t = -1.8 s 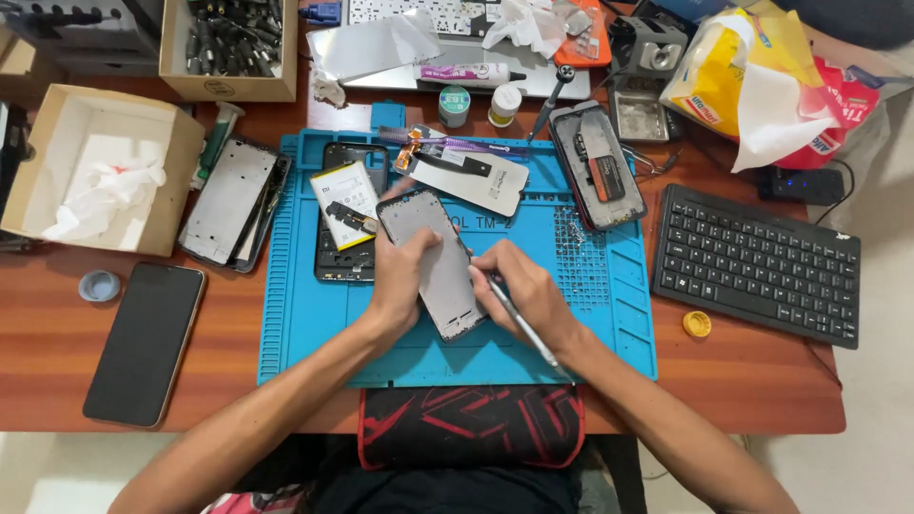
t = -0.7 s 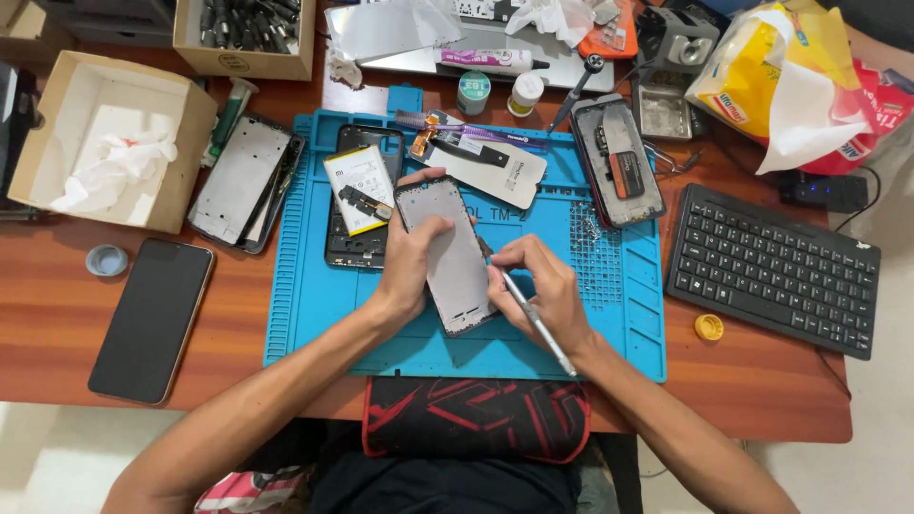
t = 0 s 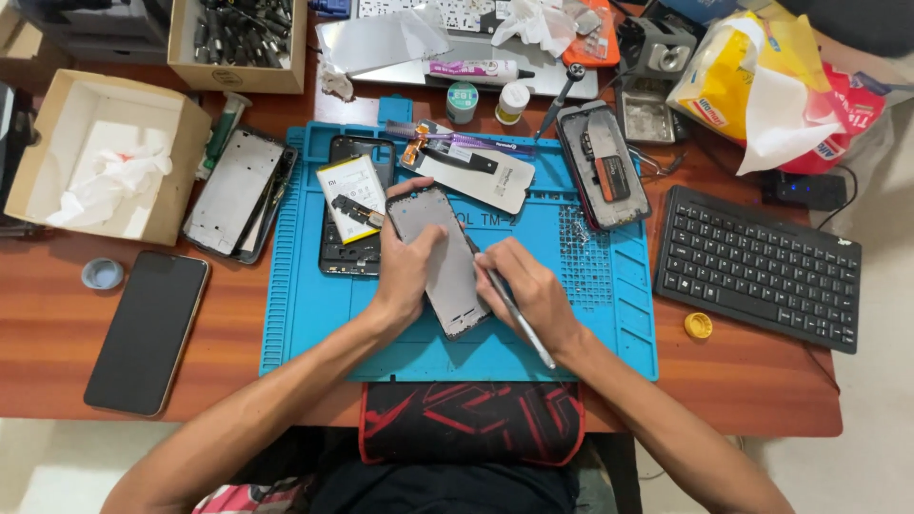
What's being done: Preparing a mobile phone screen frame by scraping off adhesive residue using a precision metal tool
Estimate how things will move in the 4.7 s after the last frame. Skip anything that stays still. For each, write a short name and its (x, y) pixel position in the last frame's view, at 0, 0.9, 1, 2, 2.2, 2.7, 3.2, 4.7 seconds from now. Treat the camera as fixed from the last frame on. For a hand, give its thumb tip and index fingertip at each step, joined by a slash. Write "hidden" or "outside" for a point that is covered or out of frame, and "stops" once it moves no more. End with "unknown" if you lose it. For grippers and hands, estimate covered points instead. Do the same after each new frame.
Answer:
silver precision knife: (514, 311) (514, 310) (515, 305) (526, 288) (526, 289) (524, 288) (527, 302) (519, 288)
right hand: (475, 269)/(479, 267) (474, 269)/(480, 268) (475, 260)/(480, 263) (485, 255)/(489, 241) (485, 259)/(490, 251) (489, 258)/(492, 249) (488, 266)/(495, 263) (484, 250)/(489, 247)

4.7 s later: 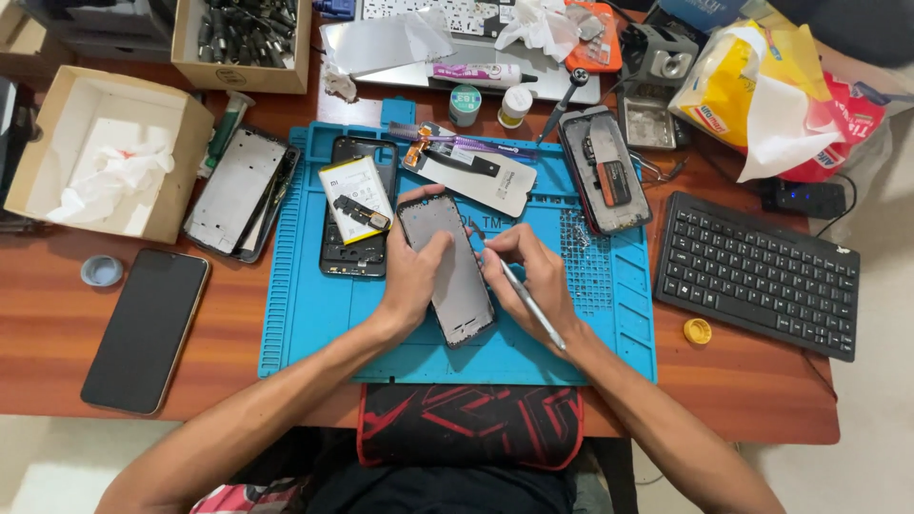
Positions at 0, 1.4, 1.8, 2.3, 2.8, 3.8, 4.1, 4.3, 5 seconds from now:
left hand: (448, 237)/(444, 186) (457, 249)/(461, 197) (455, 248)/(461, 197) (460, 247)/(462, 195) (461, 247)/(463, 197) (460, 249)/(463, 197) (463, 249)/(466, 198) (461, 244)/(461, 194) (464, 242)/(463, 193)

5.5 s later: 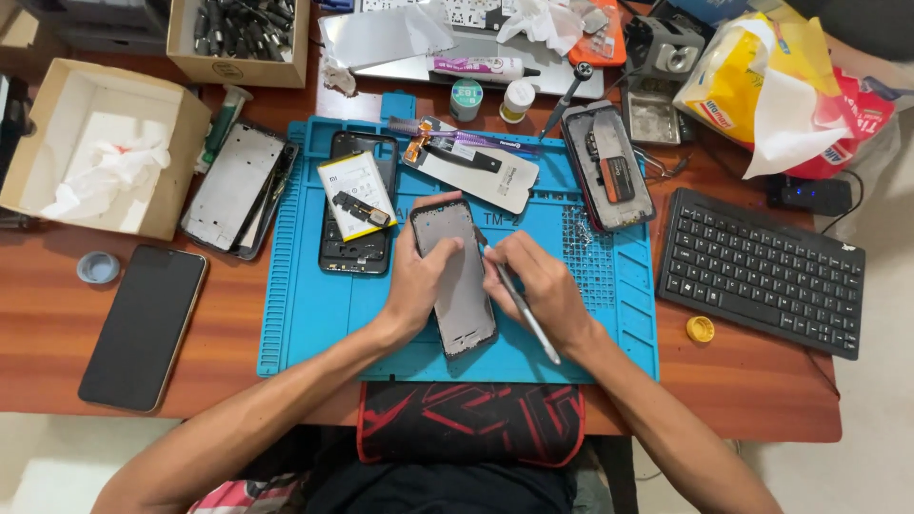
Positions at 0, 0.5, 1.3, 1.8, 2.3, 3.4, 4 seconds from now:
left hand: (465, 235)/(466, 205) (462, 245)/(468, 200) (456, 230)/(458, 201) (453, 229)/(454, 203) (451, 233)/(454, 211) stops

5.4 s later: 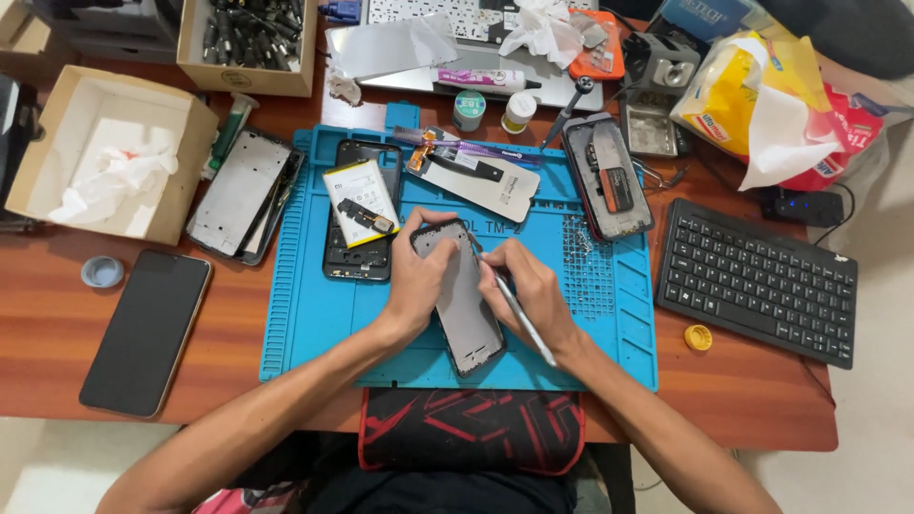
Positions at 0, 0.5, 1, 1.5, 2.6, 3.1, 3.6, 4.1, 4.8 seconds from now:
silver precision knife: (516, 307) (518, 306) (519, 311) (516, 308) (517, 300) (521, 311) (531, 314) (560, 288) (546, 280)
left hand: (448, 243)/(454, 222) (449, 244)/(455, 223) (456, 242)/(464, 220) (450, 245)/(456, 222) (453, 246)/(460, 226) (453, 246)/(461, 224) (468, 250)/(476, 222) (489, 265)/(510, 229) (470, 255)/(488, 226)
right hand: (481, 265)/(487, 266) (483, 265)/(488, 264) (484, 271)/(491, 273) (482, 264)/(487, 269) (480, 255)/(485, 258) (486, 272)/(494, 273) (497, 269)/(505, 268) (532, 239)/(519, 240) (491, 260)/(500, 247)

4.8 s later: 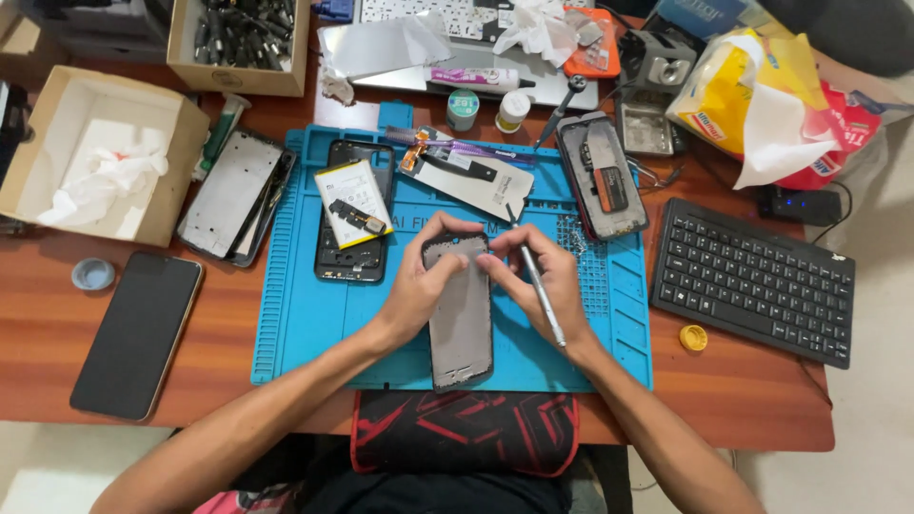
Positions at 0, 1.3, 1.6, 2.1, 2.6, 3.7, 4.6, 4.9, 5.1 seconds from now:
grey phone screen frame: (460, 310) (482, 321) (481, 321) (467, 310) (458, 302) (461, 307) (444, 285) stops
silver precision knife: (537, 281) (524, 293) (525, 291) (543, 270) (558, 276) (534, 284) (511, 323) stops
left hand: (461, 257)/(478, 227) (504, 273)/(510, 217) (505, 271)/(513, 212) (478, 265)/(497, 208) (459, 274)/(493, 210) (464, 266)/(494, 205) (447, 239)/(458, 203) stops
right hand: (482, 261)/(492, 249) (495, 261)/(497, 259) (487, 263)/(497, 260) (504, 238)/(501, 253) (514, 227)/(508, 240) (487, 269)/(486, 239) (477, 289)/(484, 283) stops

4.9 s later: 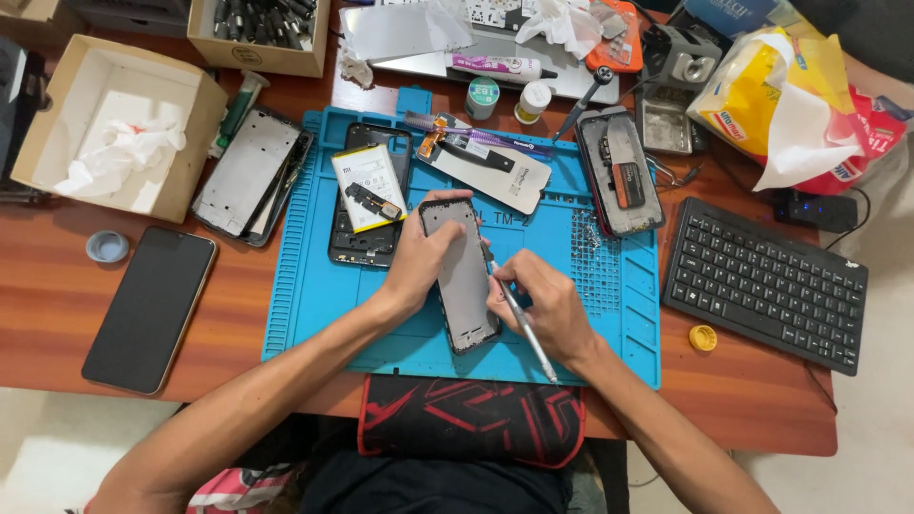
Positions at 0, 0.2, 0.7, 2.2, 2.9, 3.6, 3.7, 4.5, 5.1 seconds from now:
silver precision knife: (520, 317) (521, 315) (523, 317) (522, 303) (572, 266) (544, 285) (544, 285) (526, 291) (525, 285)
right hand: (491, 279)/(496, 277) (490, 277)/(497, 277) (492, 273)/(497, 276) (486, 265)/(496, 258) (534, 239)/(531, 240) (503, 251)/(509, 248) (503, 251)/(508, 248) (495, 251)/(500, 251) (493, 248)/(496, 247)

